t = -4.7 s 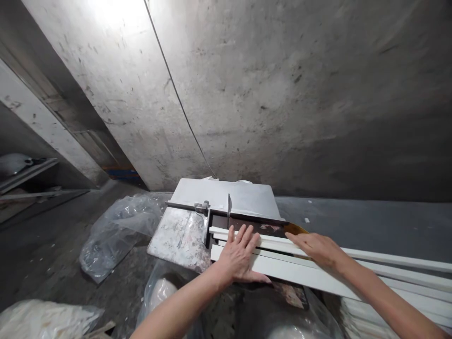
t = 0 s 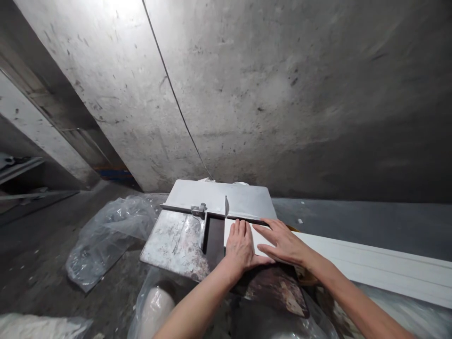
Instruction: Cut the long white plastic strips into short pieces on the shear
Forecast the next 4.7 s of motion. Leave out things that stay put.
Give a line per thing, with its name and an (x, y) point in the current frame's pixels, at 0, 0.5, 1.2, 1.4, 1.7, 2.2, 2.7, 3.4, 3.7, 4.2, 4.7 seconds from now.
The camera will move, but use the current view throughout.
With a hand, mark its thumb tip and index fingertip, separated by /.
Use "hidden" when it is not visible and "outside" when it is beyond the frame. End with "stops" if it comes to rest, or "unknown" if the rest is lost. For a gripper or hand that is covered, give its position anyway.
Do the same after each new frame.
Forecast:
bundle of long white plastic strips: (335, 257) (328, 252) (328, 231) (327, 221) (334, 217) (346, 257) (329, 252) (335, 251) (327, 224) (335, 237) (334, 251)
sliding metal saw table with fence: (220, 224) (220, 224) (221, 210) (222, 204) (221, 200) (220, 225) (218, 226) (219, 225) (220, 207) (221, 215) (220, 226)
short white plastic pieces: hidden hidden hidden hidden hidden hidden hidden hidden hidden (220, 220) (222, 322)
left hand: (273, 259)/(248, 223) (276, 264)/(253, 224) (272, 247)/(249, 210) (270, 236)/(247, 203) (268, 229)/(247, 200) (266, 254)/(241, 223) (163, 263)/(158, 244) (219, 244)/(218, 210) (220, 222)/(218, 198) (220, 233)/(218, 209) (203, 318)/(220, 295)
right hand: (260, 246)/(253, 226) (258, 249)/(252, 226) (253, 232)/(250, 210) (253, 223)/(249, 203) (252, 218)/(249, 200) (256, 252)/(255, 226) (231, 246)/(233, 223) (234, 245)/(234, 222) (236, 223)/(235, 204) (237, 234)/(236, 212) (226, 245)/(226, 223)

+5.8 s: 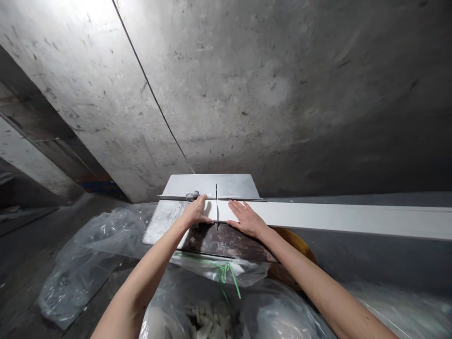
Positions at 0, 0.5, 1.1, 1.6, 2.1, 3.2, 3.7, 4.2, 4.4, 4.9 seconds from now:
bundle of long white plastic strips: (328, 217) (331, 258) (327, 259) (326, 222) (332, 249) (303, 243) (280, 245) (260, 248) (289, 255) (325, 260)
sliding metal saw table with fence: (210, 209) (211, 238) (210, 239) (210, 212) (211, 232) (209, 229) (208, 234) (207, 238) stops
short white plastic pieces: (210, 210) (209, 259) hidden hidden hidden hidden hidden hidden hidden hidden
short white plastic pieces: hidden hidden hidden (211, 215) (211, 235) hidden hidden hidden hidden hidden
short white plastic pieces: hidden hidden hidden hidden hidden hidden hidden (204, 284) outside hidden
left hand: (211, 224)/(207, 199) (203, 285)/(206, 245) (208, 266)/(201, 221) (211, 228)/(205, 198) (211, 253)/(207, 222) (211, 251)/(208, 212) unknown
right hand: (228, 222)/(227, 205) (236, 262)/(235, 234) (206, 253)/(208, 231) (228, 227)/(228, 208) (232, 252)/(231, 226) (231, 249)/(229, 224) unknown

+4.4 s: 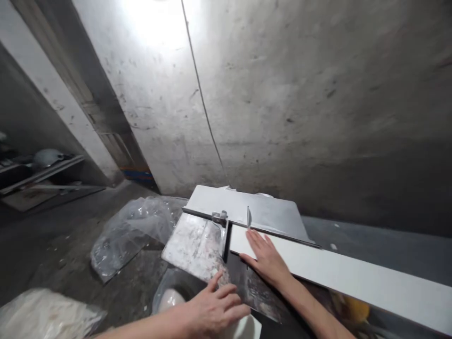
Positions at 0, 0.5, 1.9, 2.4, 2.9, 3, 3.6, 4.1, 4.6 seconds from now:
bundle of long white plastic strips: (335, 274) (386, 287) (392, 290) (385, 284) (383, 244) (382, 246) (402, 296) (387, 287) (363, 244)
sliding metal saw table with fence: (239, 237) (240, 236) (241, 237) (241, 236) (242, 211) (242, 212) (241, 237) (241, 238) (242, 214)
short white plastic pieces: hidden hidden hidden hidden (244, 212) (244, 214) (240, 313) hidden hidden
left hand: (226, 335)/(245, 310) (241, 259)/(238, 219) outside/(244, 280) (244, 257)/(242, 219) (244, 225)/(242, 199) (245, 227)/(242, 204) (233, 329)/(247, 284) (240, 263)/(236, 221) (242, 229)/(239, 198)
right hand: (243, 255)/(245, 234) (242, 249)/(251, 226) (244, 256)/(248, 234) (250, 257)/(253, 232) (262, 226)/(263, 210) (262, 228)/(265, 211) (264, 265)/(266, 240) (239, 250)/(246, 227) (262, 230)/(264, 214)

